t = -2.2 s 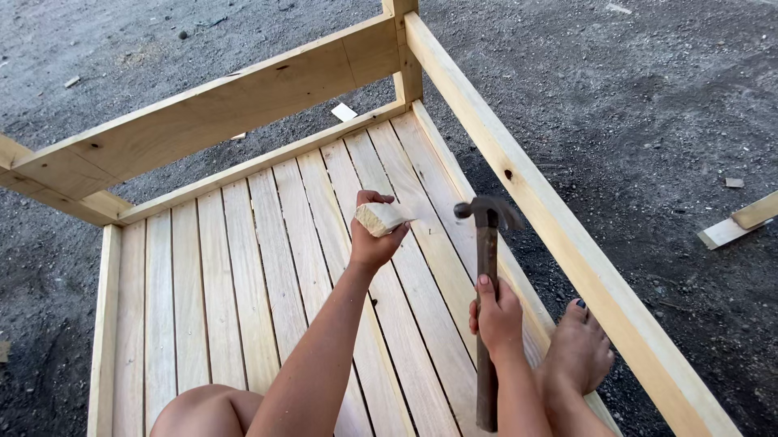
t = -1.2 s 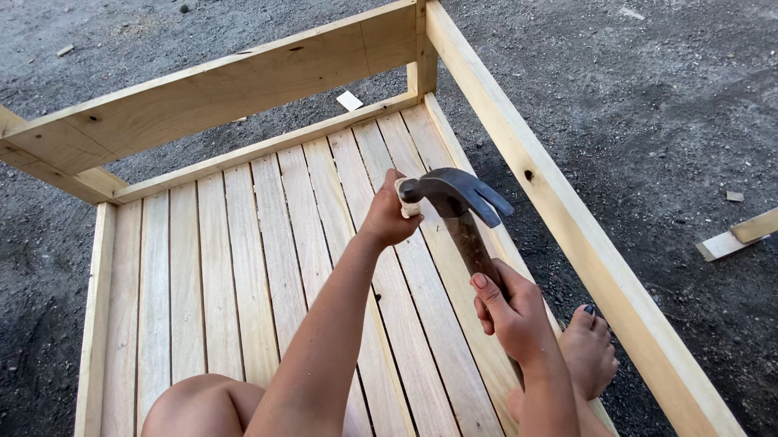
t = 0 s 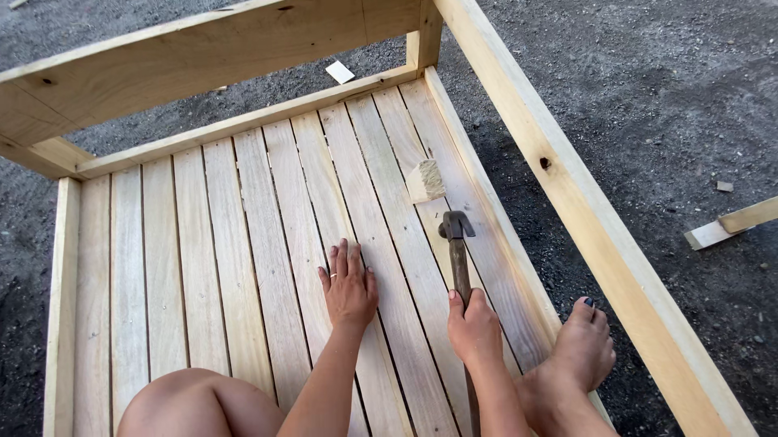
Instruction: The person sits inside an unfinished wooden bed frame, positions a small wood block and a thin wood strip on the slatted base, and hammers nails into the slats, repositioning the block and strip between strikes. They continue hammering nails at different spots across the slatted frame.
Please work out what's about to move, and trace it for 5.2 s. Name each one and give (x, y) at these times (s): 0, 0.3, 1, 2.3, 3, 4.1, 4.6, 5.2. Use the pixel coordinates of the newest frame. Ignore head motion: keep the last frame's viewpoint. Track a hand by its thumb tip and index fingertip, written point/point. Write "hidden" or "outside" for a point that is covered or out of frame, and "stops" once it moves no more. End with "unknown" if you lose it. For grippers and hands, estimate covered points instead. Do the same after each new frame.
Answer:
claw hammer with wooden handle: (461, 289) (489, 288) (497, 318) (478, 310) (495, 308) (494, 292) (507, 247) (472, 276)
tapered wooden wedge: (424, 183) (424, 183) (424, 183) (424, 183) (451, 246) (360, 259) stops
left hand: (368, 270)/(355, 246) (377, 269)/(364, 240) (382, 266)/(371, 238) (370, 269)/(364, 244) (447, 223)/(397, 224) (348, 262)/(338, 241) (343, 265)/(330, 246) (357, 251)/(337, 235)
right hand: (454, 292)/(466, 303) (480, 280)/(476, 299) (489, 313)/(485, 332) (463, 304)/(472, 324) (480, 305)/(484, 317) (486, 282)/(483, 299) (498, 257)/(496, 271) (461, 265)/(473, 279)

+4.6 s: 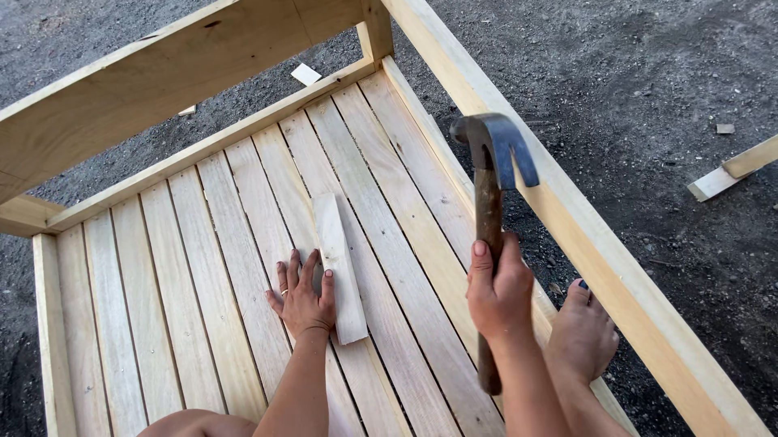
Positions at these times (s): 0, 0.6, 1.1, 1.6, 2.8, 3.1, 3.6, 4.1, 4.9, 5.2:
claw hammer with wooden handle: (489, 231) (464, 262) (470, 243) (379, 203) (381, 173) (358, 128) (416, 174) (412, 176) outside outside
tapered wooden wedge: (340, 269) (340, 269) (328, 260) (240, 236) (250, 232) (250, 232) (250, 232) (250, 232) outside outside
left hand: (331, 271)/(316, 253) (342, 255)/(321, 241) (372, 291)/(332, 267) (305, 262)/(269, 243) (283, 240)/(256, 218) (284, 240)/(258, 218) (286, 238)/(259, 216) (337, 270)/(299, 240) outside outside
right hand: (479, 243)/(481, 257) (450, 252)/(466, 264) (453, 278)/(473, 268) (370, 230)/(380, 238) (378, 185)/(388, 204) (350, 137)/(370, 148) (406, 187)/(428, 195) (403, 204)/(421, 202) outside/(5, 289) outside

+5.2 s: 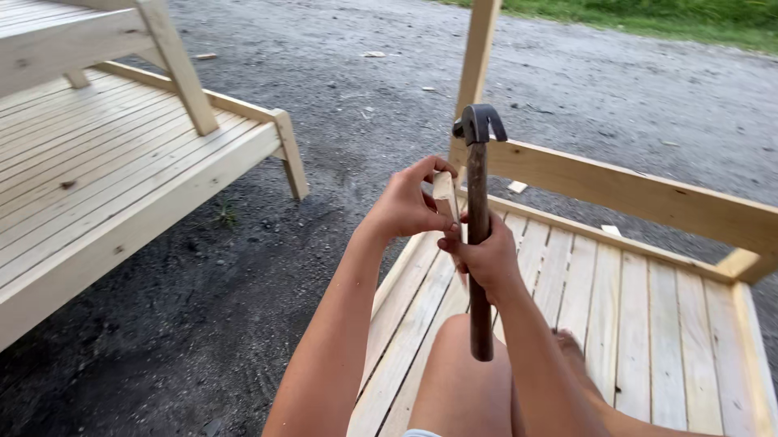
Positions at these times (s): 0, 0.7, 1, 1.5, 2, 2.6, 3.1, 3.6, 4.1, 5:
claw hammer with wooden handle: (478, 221) (295, 263) (187, 291) (163, 213) (155, 200) (2, 275) outside outside hidden hidden
tapered wooden wedge: (449, 218) (256, 269) (129, 321) (116, 246) (112, 219) outside outside hidden hidden hidden
left hand: (454, 226)/(454, 173) (203, 297)/(199, 289) (57, 377)/(50, 369) (68, 181)/(128, 197) (61, 182)/(126, 200) outside outside unknown
right hand: (442, 235)/(459, 219) (262, 256)/(275, 246) (139, 289)/(153, 277) (97, 209)/(112, 207) (91, 188)/(104, 196) outside outside unknown

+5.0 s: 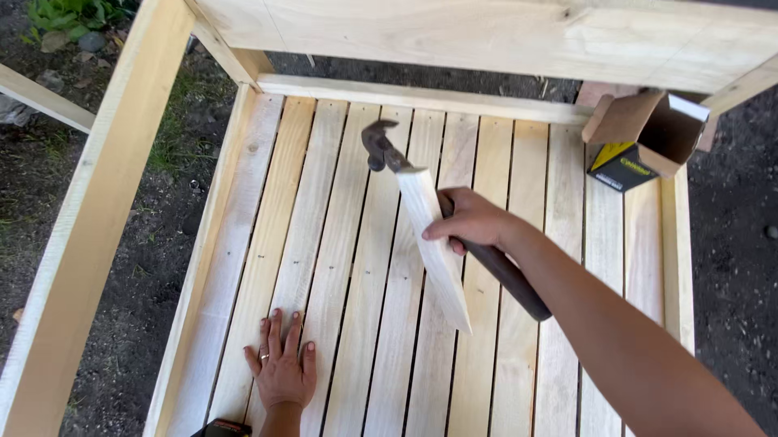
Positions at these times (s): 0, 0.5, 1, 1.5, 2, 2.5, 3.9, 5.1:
claw hammer with wooden handle: (452, 221) (482, 237) (481, 258) (464, 253) (461, 229) (475, 254) (722, 402) (692, 427)
tapered wooden wedge: (434, 249) (463, 295) (445, 318) (436, 273) (444, 281) (451, 289) (698, 370) (673, 317)
left hand: (310, 343)/(296, 314) (313, 338)/(296, 313) (332, 342)/(315, 314) (329, 344)/(312, 317) (332, 333)/(316, 305) (412, 228)/(408, 208) (619, 259)/(592, 228) (612, 279)/(612, 249)
right hand: (424, 236)/(426, 222) (447, 252)/(461, 236) (447, 279)/(479, 267) (438, 262)/(474, 247) (425, 246)/(472, 226) (455, 255)/(483, 255) (723, 405)/(699, 340) outside/(646, 415)

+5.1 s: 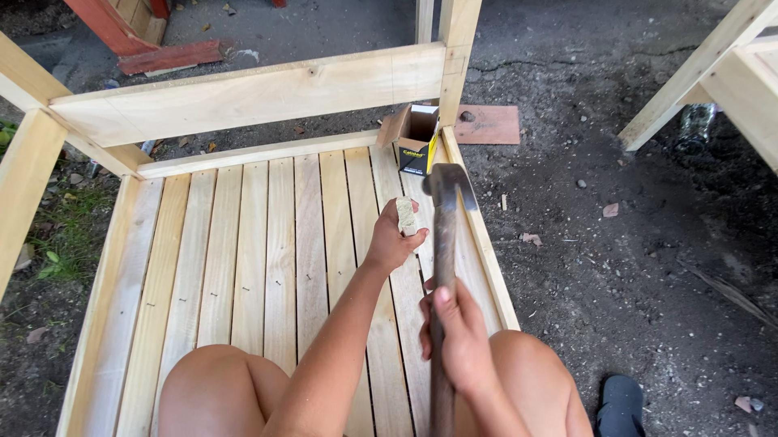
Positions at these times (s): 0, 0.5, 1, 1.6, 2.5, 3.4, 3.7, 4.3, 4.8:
claw hammer with wooden handle: (444, 285) (403, 305) (413, 303) (464, 306) (490, 329) (499, 328) (487, 314) (488, 309) (506, 299)
tapered wooden wedge: (407, 218) (411, 229) (416, 228) stops
left hand: (422, 229)/(415, 210) (427, 242)/(413, 214) (429, 242)/(415, 214) (408, 276)/(396, 242) (411, 334)/(407, 298) (404, 341)/(388, 291) (398, 346)/(383, 296) (388, 301)/(363, 278) (390, 302)/(371, 278)
right hand: (440, 292)/(425, 294) (394, 322)/(395, 324) (401, 317)/(402, 321) (440, 312)/(448, 297) (475, 314)/(477, 316) (482, 309)/(486, 315) (474, 294)/(476, 304) (477, 320)/(492, 309) (488, 312)/(501, 315)

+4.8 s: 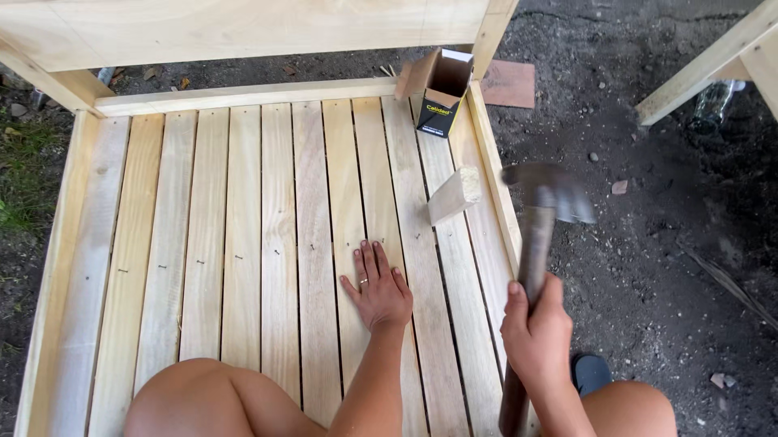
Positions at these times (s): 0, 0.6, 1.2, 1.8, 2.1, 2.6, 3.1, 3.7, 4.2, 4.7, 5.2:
claw hammer with wooden handle: (530, 279) (502, 289) (485, 302) (473, 293) (471, 288) (470, 289) (475, 287) (495, 286) (509, 308) (499, 307) (511, 305)
tapered wooden wedge: (453, 195) (453, 195) (453, 195) (453, 195) (457, 269) (401, 133) (380, 242) (399, 198) (408, 197) (419, 197) (419, 200)
left hand: (394, 272)/(374, 245) (396, 270)/(377, 242) (397, 271)/(377, 244) (451, 224)/(421, 167) (448, 250)/(443, 231) (408, 141)/(394, 113) (384, 231)/(375, 216) (402, 198)/(390, 180) (417, 203)/(402, 180) (424, 202)/(410, 179) (425, 203)/(411, 182)
right hand: (510, 292)/(521, 295) (485, 292)/(499, 294) (472, 292)/(480, 305) (465, 290)/(476, 296) (462, 288)/(474, 295) (461, 281)/(474, 287) (465, 279)/(478, 285) (480, 288)/(486, 295) (491, 327)/(505, 318) (479, 327)/(496, 314) (486, 330)/(501, 317)

